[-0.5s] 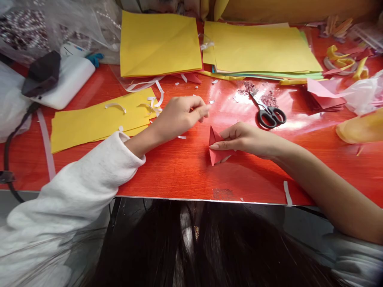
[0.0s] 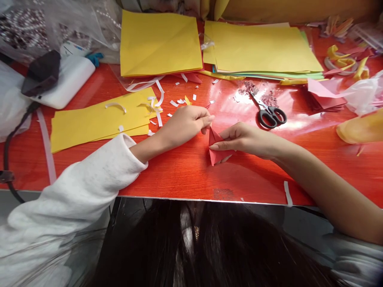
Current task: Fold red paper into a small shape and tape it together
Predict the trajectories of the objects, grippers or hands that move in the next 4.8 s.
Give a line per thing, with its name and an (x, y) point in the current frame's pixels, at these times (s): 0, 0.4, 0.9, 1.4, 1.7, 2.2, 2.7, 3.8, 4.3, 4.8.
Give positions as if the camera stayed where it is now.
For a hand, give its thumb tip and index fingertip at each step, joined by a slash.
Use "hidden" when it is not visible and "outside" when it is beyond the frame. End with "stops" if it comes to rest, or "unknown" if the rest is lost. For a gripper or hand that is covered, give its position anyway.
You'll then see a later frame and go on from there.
folded red paper: (215, 147) (214, 143) (214, 144) (211, 141) (212, 131) (223, 113) (223, 114) (221, 110) (216, 116) (217, 112)
left hand: (213, 117)/(208, 131) (217, 126)/(208, 134) (213, 122)/(205, 130) (214, 118)/(203, 127) (220, 119)/(213, 122) (223, 119)/(223, 106) (216, 129)/(218, 125) (216, 128)/(216, 126) (217, 122)/(209, 126) (211, 118)/(209, 122)
right hand: (209, 148)/(219, 157) (210, 148)/(211, 156) (215, 144)/(214, 151) (217, 143)/(207, 146) (215, 126)/(207, 129) (224, 111)/(219, 119) (225, 114)/(219, 121) (220, 122)/(219, 118) (215, 129)/(211, 124) (217, 125)/(214, 119)

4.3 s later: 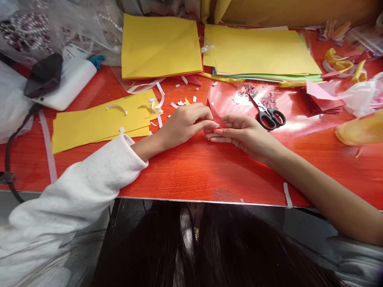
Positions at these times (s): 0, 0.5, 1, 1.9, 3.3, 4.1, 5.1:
left hand: (216, 123)/(208, 128) (211, 120)/(209, 123) (211, 121)/(210, 122) (214, 123)/(212, 122) (211, 123)/(211, 127) (212, 123)/(212, 124) (208, 122)/(210, 123)
right hand: (215, 131)/(211, 125) (216, 127)/(214, 121) (214, 128)/(211, 123) (212, 131)/(213, 128) (216, 122)/(216, 126) (212, 131)/(215, 126) (212, 132)/(209, 124)

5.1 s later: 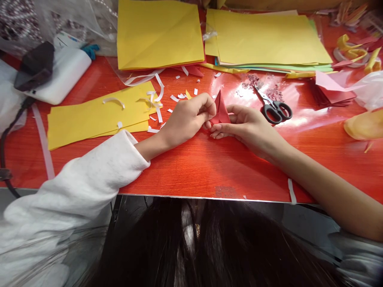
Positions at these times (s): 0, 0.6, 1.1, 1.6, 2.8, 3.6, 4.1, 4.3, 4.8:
folded red paper: (220, 112) (219, 111) (218, 113) (219, 113) (223, 108) (218, 110) (220, 108) (218, 106) (219, 99)
left hand: (210, 115)/(212, 117) (222, 120)/(209, 125) (221, 120)/(210, 128) (220, 119)/(210, 128) (224, 108)/(211, 124) (219, 117)/(207, 126) (218, 114)/(207, 124) (214, 105)/(204, 119) (218, 101)/(210, 112)
right hand: (214, 126)/(212, 117) (212, 128)/(212, 117) (211, 130)/(211, 120) (211, 131)/(211, 121) (217, 126)/(217, 128) (212, 126)/(210, 130) (217, 118)/(215, 126) (235, 100)/(225, 92) (230, 113)/(225, 104)

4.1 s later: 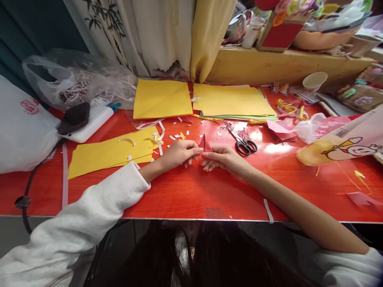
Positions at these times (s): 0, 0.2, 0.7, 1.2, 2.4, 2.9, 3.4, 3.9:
left hand: (204, 150)/(197, 156) (201, 145)/(194, 153) (202, 142)/(198, 149) (206, 144)/(202, 150) (203, 151)/(197, 156) (203, 152)/(199, 157) (203, 152)/(199, 159) (202, 145)/(199, 154)
right hand: (203, 153)/(203, 158) (213, 142)/(207, 137) (211, 150)/(208, 144) (212, 152)/(206, 146) (208, 151)/(203, 157) (207, 149)/(203, 142) (205, 148)/(207, 153) (212, 146)/(208, 146)

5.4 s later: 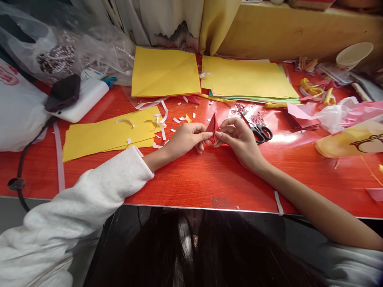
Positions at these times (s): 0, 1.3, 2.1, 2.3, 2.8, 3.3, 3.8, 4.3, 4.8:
folded red paper: (213, 128) (207, 132) (207, 136) (208, 137) (208, 137) (212, 134) (213, 139) (213, 138) (212, 142)
left hand: (212, 135)/(208, 142) (218, 134)/(211, 139) (218, 128)/(208, 142) (220, 130)/(210, 143) (217, 130)/(208, 139) (210, 132)/(217, 122) (215, 129)/(213, 132) (214, 136)/(204, 143) (213, 139)/(202, 143)
right hand: (220, 132)/(223, 129) (209, 146)/(210, 153) (210, 141)/(211, 149) (211, 143)/(215, 154) (213, 137)/(213, 148) (218, 130)/(220, 132) (216, 134)/(214, 142) (216, 134)/(217, 139) (213, 136)/(215, 141)

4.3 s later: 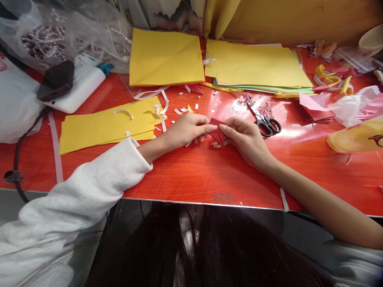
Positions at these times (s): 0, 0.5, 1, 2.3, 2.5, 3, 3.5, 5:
folded red paper: (217, 131) (216, 135) (215, 137) (214, 140) (213, 140) (213, 139) (213, 138) (213, 132)
left hand: (218, 128)/(207, 136) (217, 131)/(205, 136) (216, 133)/(206, 137) (219, 126)/(212, 134) (220, 126)/(211, 134) (222, 121)/(206, 135) (217, 125)/(208, 135) (220, 126)/(214, 130)
right hand: (221, 126)/(221, 131) (217, 129)/(219, 134) (215, 130)/(219, 135) (212, 139)/(213, 148) (212, 141)/(213, 149) (216, 130)/(216, 142) (218, 127)/(217, 137) (213, 141)/(221, 150)

